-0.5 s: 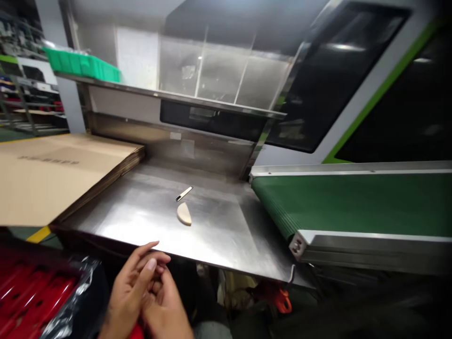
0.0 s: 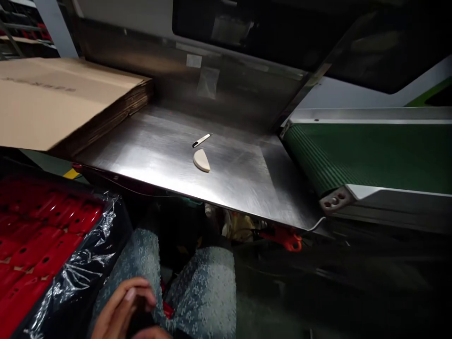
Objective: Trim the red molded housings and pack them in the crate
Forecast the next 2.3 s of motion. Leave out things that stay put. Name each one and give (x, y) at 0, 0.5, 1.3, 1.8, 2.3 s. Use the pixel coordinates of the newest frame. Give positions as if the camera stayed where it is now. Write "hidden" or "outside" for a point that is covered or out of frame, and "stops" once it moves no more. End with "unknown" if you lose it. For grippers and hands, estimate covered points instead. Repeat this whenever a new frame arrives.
red molded housing: hidden (139, 257) hidden hidden (132, 199)
beige half-round pad: (201, 160) (201, 160) (134, 185) (164, 223) (158, 215)

